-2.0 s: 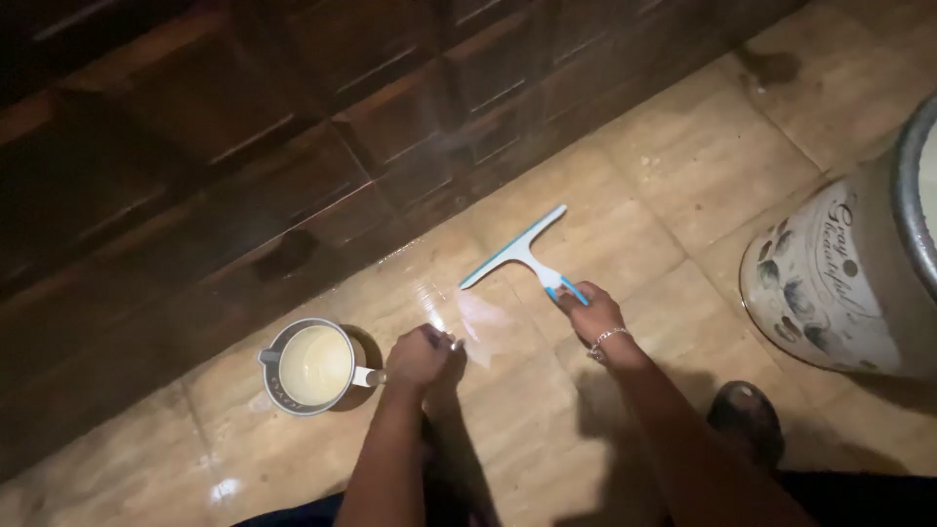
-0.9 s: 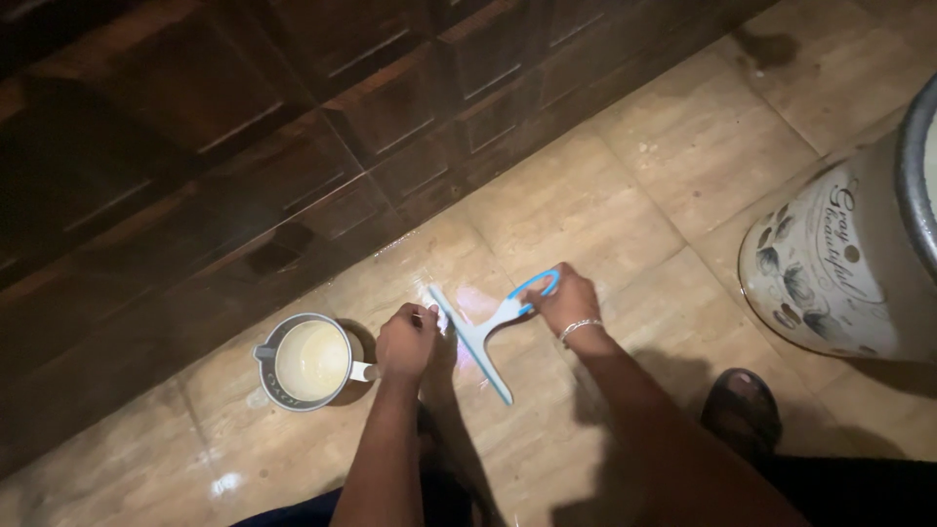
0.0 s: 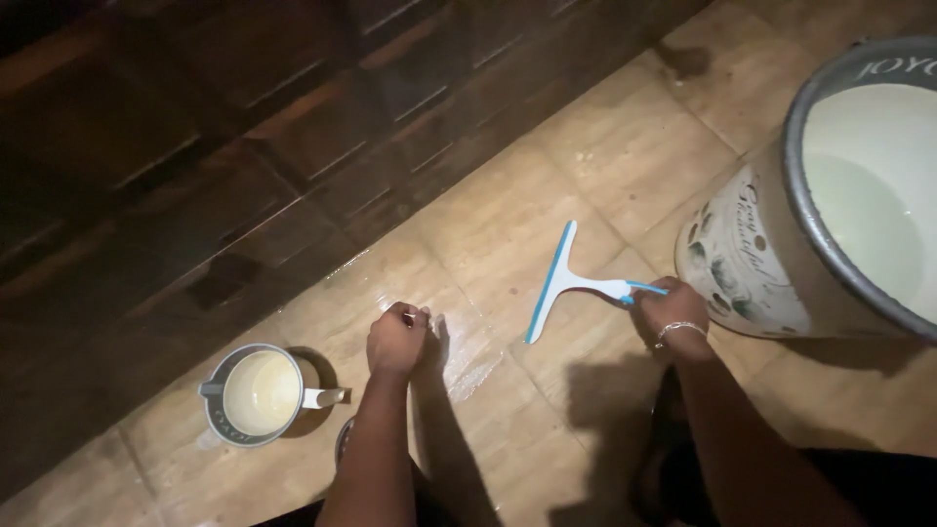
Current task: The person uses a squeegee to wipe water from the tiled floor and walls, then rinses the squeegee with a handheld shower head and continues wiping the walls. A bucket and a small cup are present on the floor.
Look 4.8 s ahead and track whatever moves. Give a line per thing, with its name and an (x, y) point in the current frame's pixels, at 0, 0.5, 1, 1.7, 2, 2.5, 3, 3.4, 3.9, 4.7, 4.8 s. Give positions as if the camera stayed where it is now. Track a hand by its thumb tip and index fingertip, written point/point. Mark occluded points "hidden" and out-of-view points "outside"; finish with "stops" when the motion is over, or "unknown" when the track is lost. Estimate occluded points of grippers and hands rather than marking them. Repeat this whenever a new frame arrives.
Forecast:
white and blue squeegee: (570, 283) (535, 285) (571, 314) (513, 272) (469, 331) (547, 321) (586, 340) (574, 327) (520, 293) (492, 329) (513, 319)
left hand: (425, 311)/(415, 315) (428, 318)/(418, 320) (433, 317)/(424, 321) (426, 334)/(418, 337) (415, 332)/(407, 334) (409, 320)/(400, 325) (427, 320)/(415, 320) (436, 336)/(425, 333) (432, 343)/(425, 350) stops
right hand: (634, 295)/(646, 297) (571, 315)/(578, 309) (612, 344)/(615, 348) (526, 303)/(547, 309) (497, 358)/(514, 351) (583, 342)/(608, 339) (623, 362)/(647, 376) (598, 357)/(621, 366) (533, 326)/(556, 340) (530, 352)/(553, 340) (550, 342)/(575, 341)

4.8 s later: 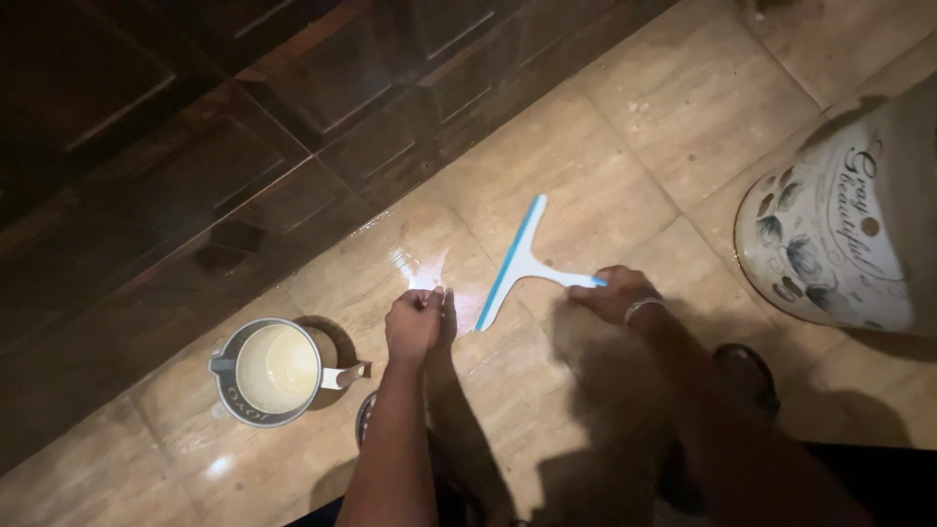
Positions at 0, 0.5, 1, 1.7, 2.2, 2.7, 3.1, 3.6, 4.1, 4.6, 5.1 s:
white and blue squeegee: (529, 266) (615, 204) (553, 220) (463, 299) (549, 273) (586, 231) (572, 261) (570, 271) (561, 246) (558, 208) (545, 206)
left hand: (439, 290)/(434, 300) (444, 293)/(438, 301) (433, 292)/(430, 303) (407, 284)/(410, 296) (426, 283)/(421, 294) (406, 233)/(390, 220) (382, 207)/(360, 201) (406, 212)/(386, 200) (419, 258)/(401, 246) (413, 280)/(396, 273) (421, 282)/(406, 271)
right hand: (568, 291)/(593, 290) (622, 243)/(635, 241) (530, 297)/(563, 255) (547, 317)/(502, 294) (621, 265)/(590, 253) (611, 278)/(616, 273) (605, 305)/(604, 305) (605, 326)/(607, 308) (569, 285)/(594, 283) (579, 257)/(601, 245) (548, 263)/(561, 228)

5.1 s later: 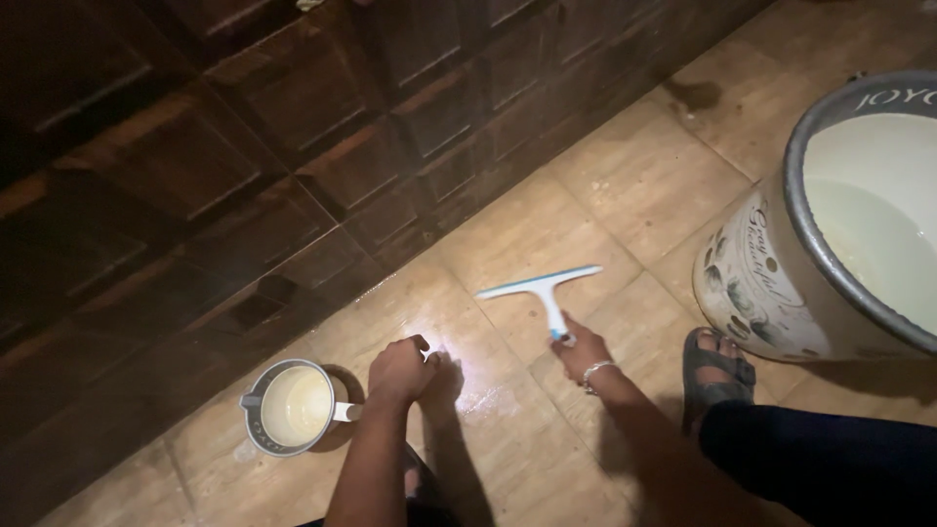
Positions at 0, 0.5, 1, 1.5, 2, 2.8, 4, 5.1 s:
white and blue squeegee: (546, 293) (510, 348) (532, 352) (521, 336) (502, 314) (442, 422) (561, 328) (574, 335)
left hand: (438, 357)/(425, 349) (443, 357)/(431, 348) (445, 354)/(433, 347) (434, 358)/(421, 353) (395, 369)/(385, 364) (403, 365)/(390, 361) (436, 351)/(423, 345) (442, 376)/(430, 367)
right hand: (551, 343)/(561, 312) (562, 372)/(549, 350) (588, 383)/(581, 358) (566, 371)/(567, 342) (534, 346)/(543, 324) (485, 400)/(475, 385) (618, 317)/(642, 312) (595, 365)/(595, 361)

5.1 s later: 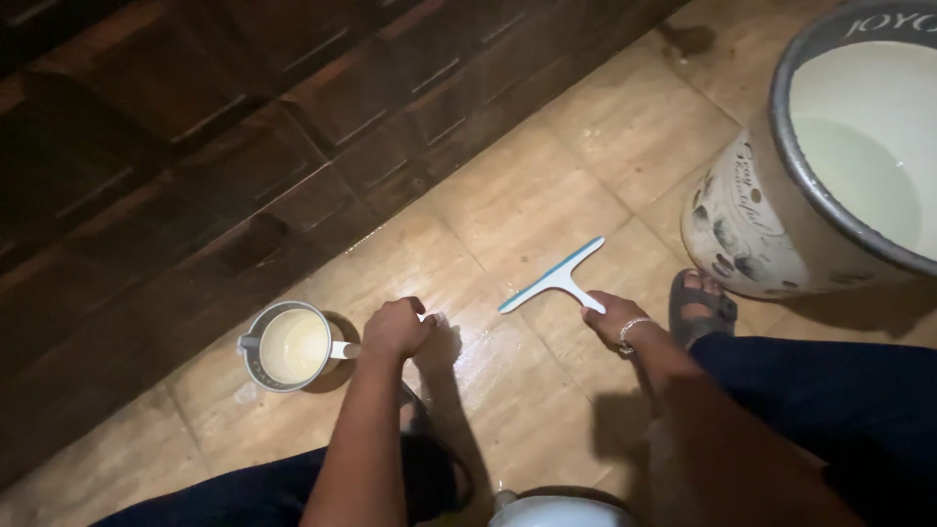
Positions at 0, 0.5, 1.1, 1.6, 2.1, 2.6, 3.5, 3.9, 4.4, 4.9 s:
white and blue squeegee: (564, 281) (555, 277) (537, 286) (515, 316) (555, 272) (549, 245) (529, 261) (559, 237) (591, 57) outside
left hand: (434, 320)/(421, 313) (437, 326)/(424, 318) (437, 329)/(425, 320) (439, 329)/(427, 321) (452, 325)/(437, 328) (451, 327)/(438, 334) (423, 234)/(410, 233) (413, 187)/(397, 182) (318, 154)/(292, 130) (47, 89)/(32, 58)
right hand: (583, 308)/(583, 306) (568, 308)/(570, 297) (549, 316)/(553, 297) (545, 343)/(541, 329) (568, 306)/(575, 281) (558, 279)/(569, 253) (544, 308)/(550, 275) (563, 272)/(579, 247) (591, 139)/(630, 89) outside

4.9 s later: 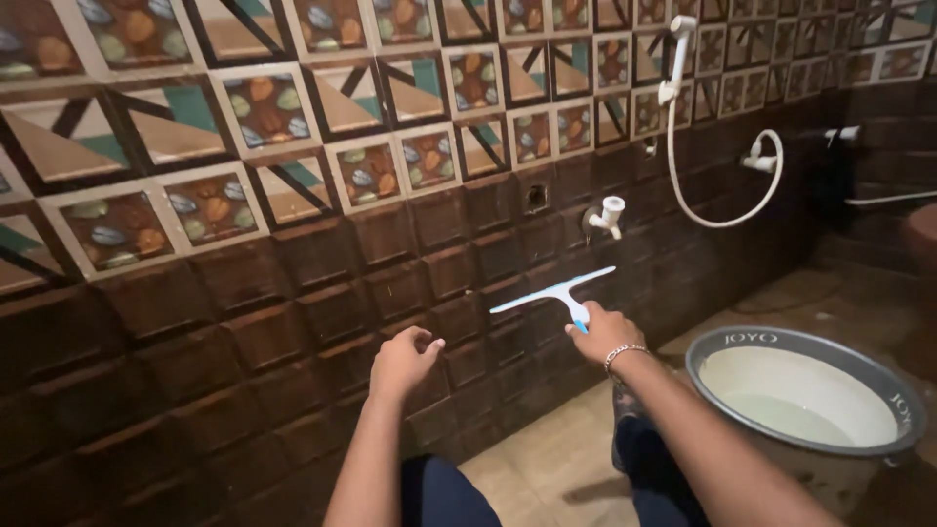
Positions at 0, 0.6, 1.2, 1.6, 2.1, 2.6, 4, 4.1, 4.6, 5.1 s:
white and blue squeegee: (564, 296) (568, 275) (552, 274) (557, 259) (555, 227) (506, 223) (419, 239) (419, 256) (425, 304) (414, 264)
left hand: (440, 343)/(427, 338) (427, 325)/(415, 320) (432, 341)/(418, 335) (429, 327)/(416, 323) (390, 259)/(375, 279) (374, 277)/(341, 273) (331, 348)/(319, 350) (326, 351)/(314, 354) (337, 364)/(327, 369) (334, 368)/(324, 371)
right hand: (568, 327)/(584, 310) (574, 311)/(590, 291) (558, 313)/(575, 287) (562, 298)/(579, 278) (569, 269)/(584, 240) (517, 260)/(528, 241) (415, 286)/(428, 292) (423, 294)/(430, 307) (435, 334)/(447, 347) (421, 289)/(432, 303)

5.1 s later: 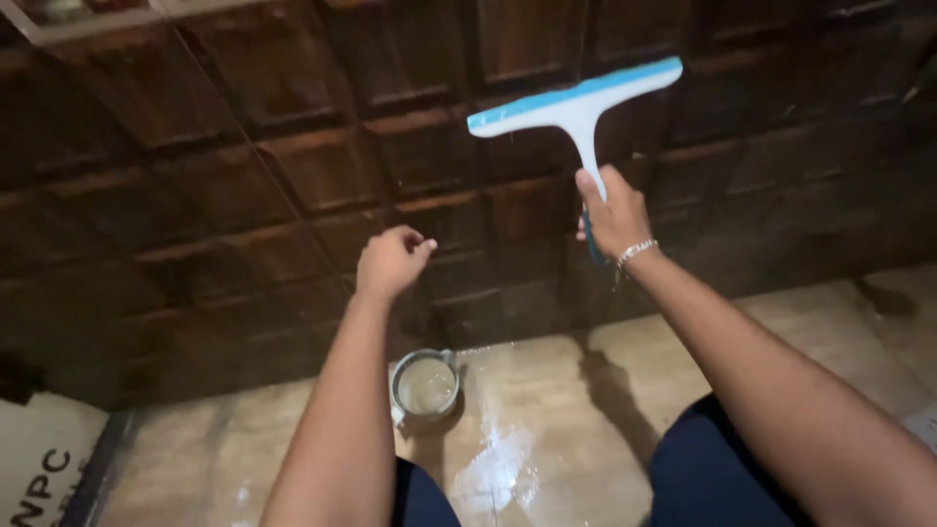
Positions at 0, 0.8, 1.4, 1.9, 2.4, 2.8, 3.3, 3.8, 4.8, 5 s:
white and blue squeegee: (581, 124) (650, 114) (505, 169) (502, 207) (630, 191) (714, 181) (707, 191) (697, 190) (595, 171) (596, 168)
left hand: (433, 246)/(420, 242) (434, 270)/(420, 267) (412, 280)/(398, 279) (415, 286)/(400, 284) (463, 286)/(448, 281) (466, 286)/(451, 281) (461, 279)/(445, 274) (457, 275)/(442, 271) (424, 279)/(410, 279) (400, 283)/(388, 284)
right hand: (580, 173)/(588, 197) (654, 172)/(634, 187) (515, 226)/(515, 235) (545, 239)/(557, 234) (670, 226)/(695, 228) (744, 217)/(771, 227) (736, 226)/(765, 241) (720, 225)/(753, 240) (622, 210)/(641, 221) (616, 208)/(628, 222)

